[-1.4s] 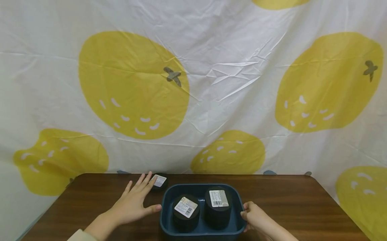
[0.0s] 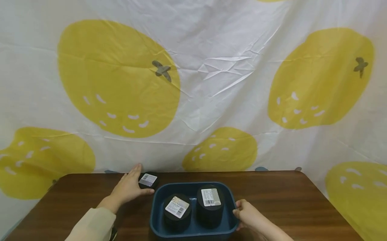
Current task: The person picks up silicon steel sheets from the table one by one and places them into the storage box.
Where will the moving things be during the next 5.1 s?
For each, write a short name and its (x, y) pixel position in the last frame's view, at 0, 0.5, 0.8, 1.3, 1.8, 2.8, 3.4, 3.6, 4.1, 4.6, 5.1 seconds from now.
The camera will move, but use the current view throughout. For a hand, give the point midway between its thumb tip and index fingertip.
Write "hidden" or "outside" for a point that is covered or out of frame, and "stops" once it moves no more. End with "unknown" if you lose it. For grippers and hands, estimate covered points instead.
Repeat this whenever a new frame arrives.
black round silicon steel sheet with white label: (148, 181) (148, 181) (148, 181) (148, 181) (149, 181) (146, 186) (142, 188) (141, 187) (137, 187) (140, 187) (150, 193)
left hand: (147, 173) (150, 175) (148, 176) (147, 176) (148, 177) (147, 182) (143, 183) (142, 182) (140, 181) (143, 180) (153, 185)

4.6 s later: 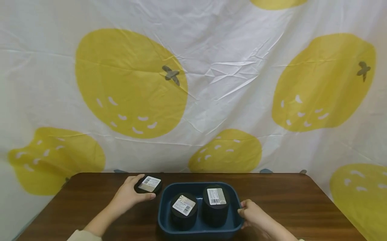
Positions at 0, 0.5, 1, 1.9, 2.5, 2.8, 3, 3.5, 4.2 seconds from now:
black round silicon steel sheet with white label: (148, 185) (158, 191) (170, 195) (181, 198) (183, 200) (184, 201) (184, 201) (184, 201) hidden
left hand: (150, 179) (160, 184) (171, 189) (181, 192) (183, 195) stops

